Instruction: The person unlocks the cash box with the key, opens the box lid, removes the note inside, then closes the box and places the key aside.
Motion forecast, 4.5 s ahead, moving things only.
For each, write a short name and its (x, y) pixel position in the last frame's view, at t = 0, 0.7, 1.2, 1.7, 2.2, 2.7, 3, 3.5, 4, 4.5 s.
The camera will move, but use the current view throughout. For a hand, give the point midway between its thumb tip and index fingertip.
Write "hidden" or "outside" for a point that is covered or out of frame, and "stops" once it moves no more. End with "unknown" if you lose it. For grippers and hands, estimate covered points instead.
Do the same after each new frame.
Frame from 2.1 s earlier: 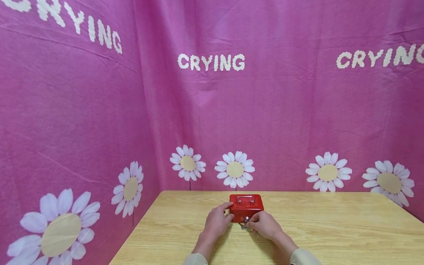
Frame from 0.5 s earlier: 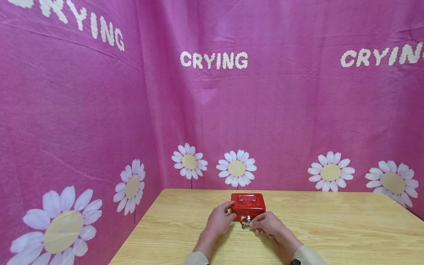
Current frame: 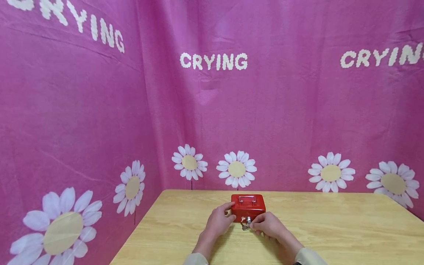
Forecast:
right hand: (252, 223) (255, 218) (259, 210) (262, 205) stops

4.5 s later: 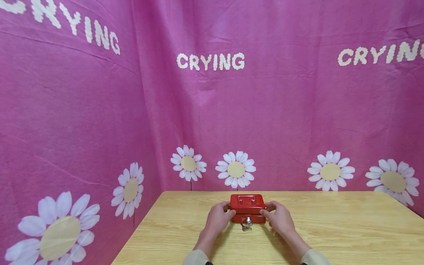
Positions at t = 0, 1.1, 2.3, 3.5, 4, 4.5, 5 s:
left hand: (235, 203) (234, 200) (234, 190) (238, 191) (237, 197) (238, 200) (237, 205)
right hand: (263, 205) (263, 200) (262, 191) (261, 189) (262, 190) (261, 195) (261, 198)

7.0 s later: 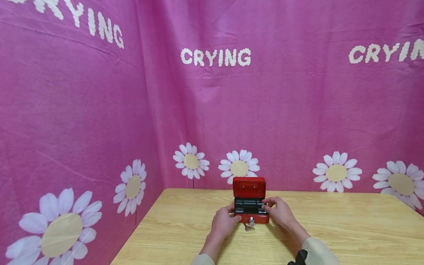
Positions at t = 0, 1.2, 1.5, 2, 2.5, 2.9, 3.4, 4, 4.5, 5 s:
black plastic coin tray: (251, 207) (251, 207) (251, 206) (251, 206) (251, 205) (253, 204) (260, 201) (270, 201) (277, 201) (281, 202)
right hand: (263, 201) (264, 202) (262, 203) (262, 203) (263, 201) (265, 199) (273, 198) (281, 198) (287, 197) (291, 199)

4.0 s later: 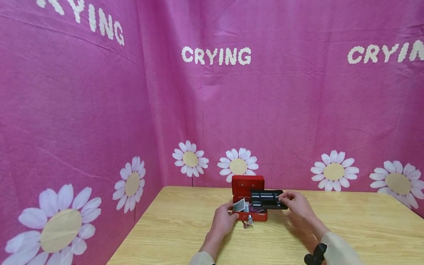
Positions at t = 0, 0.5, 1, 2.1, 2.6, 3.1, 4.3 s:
black plastic coin tray: (268, 199) (275, 200) (280, 200) (283, 202) (283, 204) stops
right hand: (279, 196) (286, 196) (290, 197) (294, 198) (293, 200) (293, 201) (281, 198)

